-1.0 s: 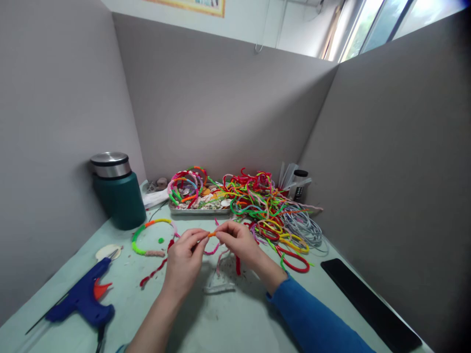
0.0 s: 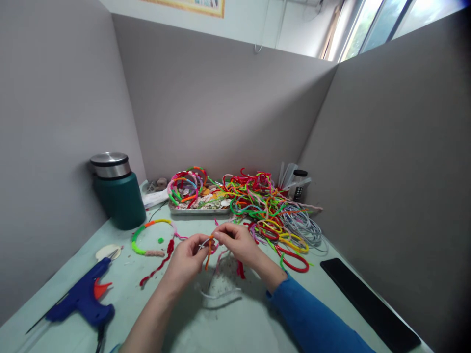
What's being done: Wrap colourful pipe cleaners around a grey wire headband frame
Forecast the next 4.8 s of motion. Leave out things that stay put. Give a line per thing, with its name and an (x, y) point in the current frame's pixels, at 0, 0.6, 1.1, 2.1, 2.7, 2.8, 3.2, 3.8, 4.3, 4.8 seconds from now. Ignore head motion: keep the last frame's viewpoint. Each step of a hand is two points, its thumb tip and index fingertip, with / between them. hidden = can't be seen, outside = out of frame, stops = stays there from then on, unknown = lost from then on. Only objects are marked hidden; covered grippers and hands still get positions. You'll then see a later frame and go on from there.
orange pipe cleaner: (210, 247) (209, 239) (198, 234) (211, 234) (211, 238) (211, 239) (210, 241) (211, 244) (204, 233) (206, 238)
left hand: (213, 246)/(215, 245) (214, 240)/(214, 242) (212, 236)/(210, 249) (207, 239)/(211, 232) (210, 238)/(211, 241) (211, 239)/(211, 242) (210, 240)/(209, 232) (212, 243)/(211, 232) (211, 236)/(209, 240) (204, 231)/(202, 237)

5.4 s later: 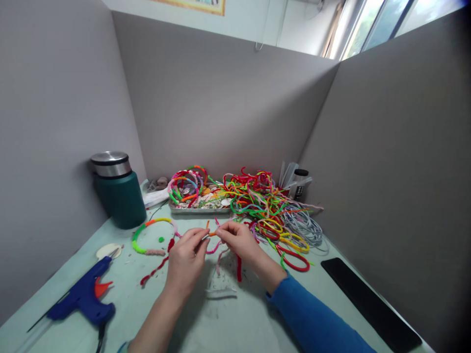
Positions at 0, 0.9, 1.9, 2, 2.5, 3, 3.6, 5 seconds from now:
left hand: (207, 238)/(213, 232) (210, 237)/(212, 242) (209, 240)/(211, 238) (210, 240)/(211, 238) (208, 234)/(208, 252) (208, 235)/(206, 239) (206, 238)/(213, 232) (212, 241)/(214, 243)

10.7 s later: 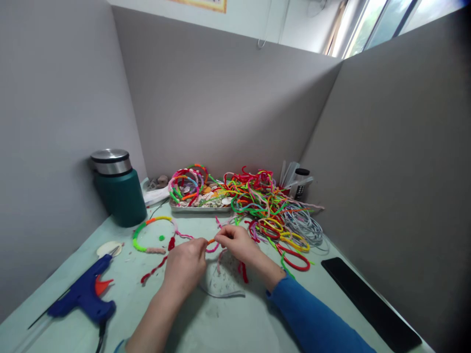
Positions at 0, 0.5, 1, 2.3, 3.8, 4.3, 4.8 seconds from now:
orange pipe cleaner: (211, 240) (213, 239) (211, 246) (217, 240) (214, 243) (221, 247) (222, 249)
left hand: (202, 245)/(207, 249) (206, 242)/(211, 247) (205, 247)/(207, 259) (207, 239)/(203, 251) (212, 243)/(208, 248) (213, 243)/(211, 251) (214, 244)/(212, 250)
right hand: (217, 238)/(217, 242) (217, 236)/(219, 241) (218, 244)/(218, 248) (231, 231)/(232, 230) (218, 240)/(219, 245) (297, 188)/(285, 191) (298, 212)/(300, 215)

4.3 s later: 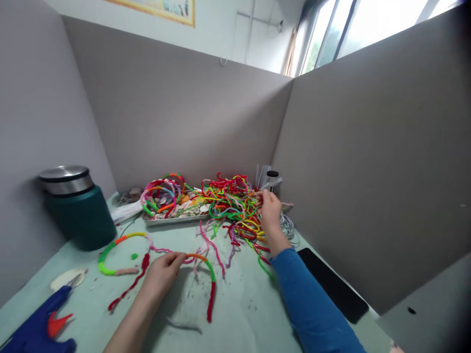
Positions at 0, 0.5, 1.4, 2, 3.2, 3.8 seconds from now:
right hand: (264, 191)/(256, 194) (269, 212)/(272, 215) (257, 214)/(258, 217) (255, 220)/(255, 221) (234, 223)/(234, 220) (238, 226)/(243, 232)

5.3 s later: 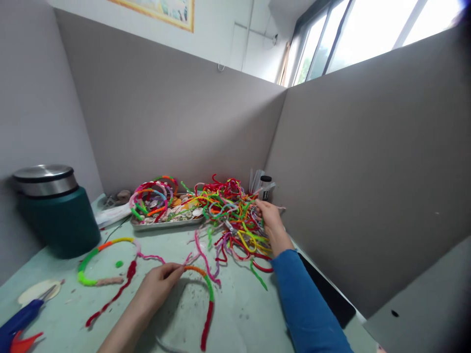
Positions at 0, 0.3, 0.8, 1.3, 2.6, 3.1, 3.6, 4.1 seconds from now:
green and orange pipe cleaner strands: hidden hidden hidden hidden (251, 202) (237, 212) (235, 211) (192, 245)
left hand: (188, 266)/(188, 273) (189, 266)/(189, 274) (186, 265)/(183, 277) (186, 265)/(187, 274) (187, 266)/(189, 273) (186, 268)/(188, 275) (185, 267)/(186, 268) (192, 264)/(193, 256)
right hand: (258, 198)/(254, 205) (255, 208)/(255, 206) (244, 239)/(248, 235) (247, 226)/(250, 233) (263, 195)/(258, 191) (244, 213)/(240, 215) (234, 208)/(230, 213) (196, 241)/(188, 238)

